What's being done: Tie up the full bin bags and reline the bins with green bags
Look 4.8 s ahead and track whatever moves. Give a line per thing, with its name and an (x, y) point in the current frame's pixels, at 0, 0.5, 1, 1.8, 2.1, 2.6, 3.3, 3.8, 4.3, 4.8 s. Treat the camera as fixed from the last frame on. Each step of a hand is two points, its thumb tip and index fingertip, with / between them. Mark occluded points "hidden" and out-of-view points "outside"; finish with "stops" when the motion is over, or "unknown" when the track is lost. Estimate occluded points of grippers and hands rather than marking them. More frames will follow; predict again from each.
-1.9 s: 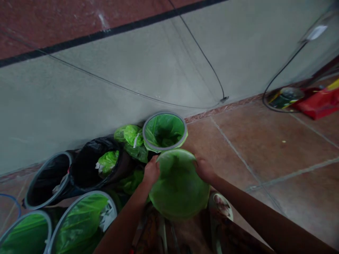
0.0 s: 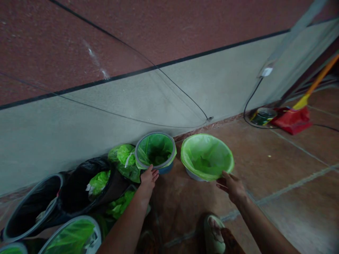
left hand: (153, 165)/(153, 168) (155, 173)/(155, 175) (191, 176)/(189, 174) (199, 169)/(195, 168) (195, 167)/(191, 168) (191, 158)/(186, 155) (198, 172)/(197, 170) (199, 166)/(196, 167) (192, 171)/(194, 169) (195, 169)/(195, 169)
right hand: (220, 171)/(220, 174) (217, 172)/(219, 174) (233, 171)/(230, 173) (224, 170)/(225, 174) (240, 165)/(237, 168) (224, 173)/(224, 176) (232, 170)/(234, 174) (237, 160)/(235, 165) (242, 167)/(237, 169) (230, 169)/(231, 174)

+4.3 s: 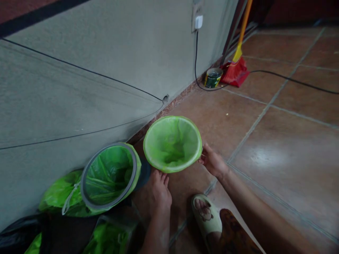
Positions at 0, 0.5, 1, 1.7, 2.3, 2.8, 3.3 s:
pale bin with light green liner: (173, 145) (171, 143) (171, 143) (155, 136) (159, 140) stops
dark round bin without rim ring: (50, 237) (50, 237) (50, 237) (50, 237) (50, 237) (50, 237) (58, 238)
black bin bag with red drawstring: (22, 235) (22, 235) (22, 235) (22, 235) (22, 235) (22, 235) outside
left hand: (158, 172)/(160, 168) (162, 168)/(162, 167) (163, 163)/(160, 162) (153, 163)/(148, 160) (147, 229)/(148, 222) outside outside
right hand: (204, 144)/(201, 148) (194, 152)/(198, 154) (191, 144)/(191, 146) (172, 137)/(173, 140) (173, 161)/(175, 162) (97, 253)/outside outside

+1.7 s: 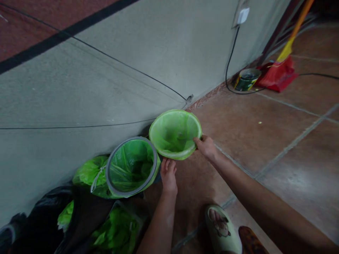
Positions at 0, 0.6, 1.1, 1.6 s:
dark round bin without rim ring: (71, 219) (71, 219) (71, 219) (77, 213)
black bin bag with red drawstring: (52, 216) (52, 216) (52, 216) outside
left hand: (172, 161)/(167, 157) (161, 225)/(162, 218) outside outside
right hand: (194, 138)/(194, 142) (192, 163)/(193, 164) (114, 234)/(119, 237) (76, 227)/(77, 234)

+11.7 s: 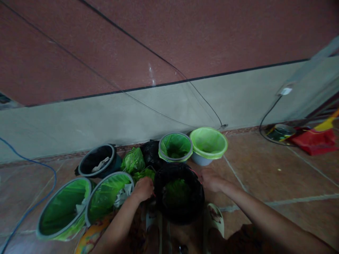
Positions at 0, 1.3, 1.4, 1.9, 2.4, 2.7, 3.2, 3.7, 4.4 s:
right hand: (199, 179)/(203, 184) (175, 170)/(178, 177) (177, 168)/(178, 175) (172, 183)/(174, 187) (177, 170)/(177, 168) (184, 184)/(185, 189) (184, 175)/(177, 179) (184, 182)/(178, 183) (186, 174)/(188, 176)

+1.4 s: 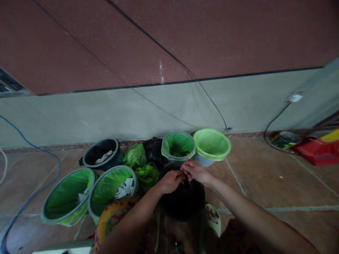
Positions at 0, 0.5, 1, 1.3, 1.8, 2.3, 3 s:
left hand: (183, 178)/(186, 182) (186, 180)/(185, 182) (185, 175)/(186, 182) (182, 175)/(183, 180) (181, 181)/(186, 177) (183, 176)/(184, 176) (175, 176)/(175, 178)
right hand: (181, 166)/(182, 172) (175, 180)/(177, 183) (181, 168)/(180, 166) (186, 182)/(187, 187) (187, 173)/(180, 177) (186, 180)/(180, 180) (189, 173)/(190, 174)

